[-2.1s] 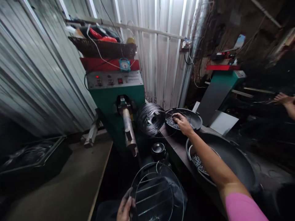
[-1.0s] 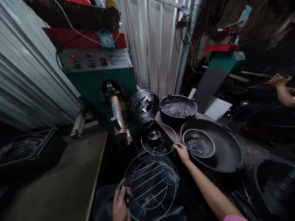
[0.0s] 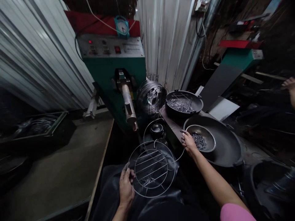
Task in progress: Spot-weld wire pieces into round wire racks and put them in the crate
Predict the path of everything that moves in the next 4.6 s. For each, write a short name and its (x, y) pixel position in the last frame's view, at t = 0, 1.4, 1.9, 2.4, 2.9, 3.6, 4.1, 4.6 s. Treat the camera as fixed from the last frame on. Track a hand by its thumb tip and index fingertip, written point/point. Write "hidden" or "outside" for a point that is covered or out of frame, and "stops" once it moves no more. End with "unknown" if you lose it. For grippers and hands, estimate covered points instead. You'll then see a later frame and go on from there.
round wire rack with crossbars: (151, 169) (155, 165) (163, 157) (142, 157) (139, 149) (140, 143) (139, 138) (139, 136)
single wire ring: (164, 140) (155, 161) (163, 154) (141, 149) (138, 141) (139, 138) (139, 133) (138, 131)
left hand: (130, 168)/(130, 164) (132, 161)/(135, 160) unknown
right hand: (182, 133)/(181, 131) (159, 137)/(156, 135) (151, 161)/(148, 158) (154, 146)/(152, 146) (148, 137)/(150, 138) (147, 136)/(150, 138) (144, 132)/(147, 134) (142, 129)/(145, 131)

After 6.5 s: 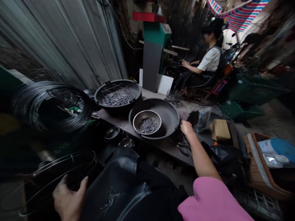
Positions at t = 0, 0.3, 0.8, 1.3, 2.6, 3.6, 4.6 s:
round wire rack with crossbars: (58, 181) (56, 178) (49, 181) (45, 185) (28, 194) (37, 193) (35, 189)
single wire ring: (58, 171) (55, 170) (45, 176) (44, 177) (23, 190) (33, 189) (30, 185)
flat metal bar tool: hidden hidden hidden (169, 127) (50, 171) (55, 171) (49, 168)
left hand: (85, 176)/(66, 175) (84, 175)/(67, 174) (83, 162)/(72, 165) (74, 167)/(67, 173) (45, 189)/(49, 190) (55, 186)/(56, 187) (51, 184)/(52, 186)

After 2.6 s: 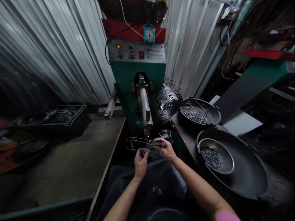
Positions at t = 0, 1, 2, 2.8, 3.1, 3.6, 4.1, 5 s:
flat metal bar tool: (158, 144) (156, 144) (156, 140) (158, 136) (169, 138) (158, 136) (155, 132) (170, 140)
left hand: (148, 150)/(145, 151) (150, 152)/(147, 152) (149, 149)/(146, 149) (150, 144)/(147, 144) (147, 146)/(143, 147) (140, 146)/(137, 147) (138, 143)/(138, 145) (146, 148)/(141, 148)
right hand: (154, 146)/(154, 143) (154, 146)/(153, 144) (154, 143)/(154, 141) (155, 138)/(157, 137) (166, 141)/(167, 138) (155, 140)/(156, 137) (152, 136)/(154, 134) (166, 141)/(166, 138)

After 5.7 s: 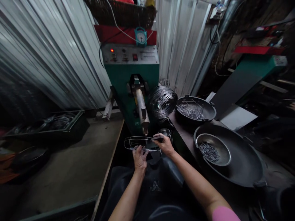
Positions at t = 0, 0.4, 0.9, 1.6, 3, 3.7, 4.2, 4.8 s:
flat metal bar tool: (157, 138) (154, 133) (165, 135) (162, 138) (166, 139) (154, 131) (163, 132) (156, 140)
left hand: (140, 147)/(138, 148) (140, 142)/(139, 143) (149, 145)/(142, 144) (144, 143)/(144, 145) (156, 147)/(147, 145) (148, 143)/(142, 142) (139, 146)/(135, 148) (139, 148)/(134, 151)
right hand: (153, 141)/(153, 138) (150, 136)/(151, 134) (162, 136)/(162, 134) (158, 140)/(158, 138) (162, 140)/(163, 138) (151, 135)/(152, 134) (160, 134)/(161, 131) (153, 142)/(152, 140)

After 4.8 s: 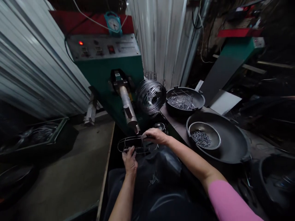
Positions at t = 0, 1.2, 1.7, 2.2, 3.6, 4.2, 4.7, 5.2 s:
round wire rack with crossbars: (136, 146) (136, 149) (137, 143) (135, 143) (139, 141) (138, 140) (141, 140) (140, 141)
single wire ring: (136, 142) (135, 145) (136, 140) (135, 139) (138, 137) stops
flat metal bar tool: (147, 136) (149, 138) (151, 132) (148, 131) (149, 131) (160, 125) (166, 129) (154, 133)
left hand: (132, 147)/(128, 150) (134, 150)/(129, 154) (133, 146)/(130, 150) (131, 145)/(130, 148) (134, 143)/(135, 144) (137, 144)/(137, 144) (141, 142)/(141, 142) (133, 143)/(138, 143)
right hand: (144, 140)/(143, 137) (145, 142)/(146, 140) (146, 136)/(147, 134) (144, 133)/(145, 133) (145, 133)/(145, 132) (156, 126)/(157, 125) (164, 130)/(163, 129) (150, 135)/(149, 132)

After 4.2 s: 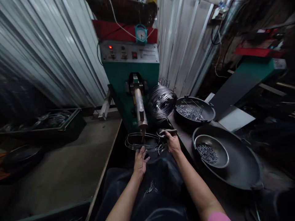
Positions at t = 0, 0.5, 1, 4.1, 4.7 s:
flat metal bar tool: (168, 132) (173, 137) (160, 138) hidden hidden
right hand: (164, 132)/(164, 131) (171, 137)/(170, 136) (157, 140)/(156, 137) (199, 207)/(193, 199) (169, 204)/(163, 203)

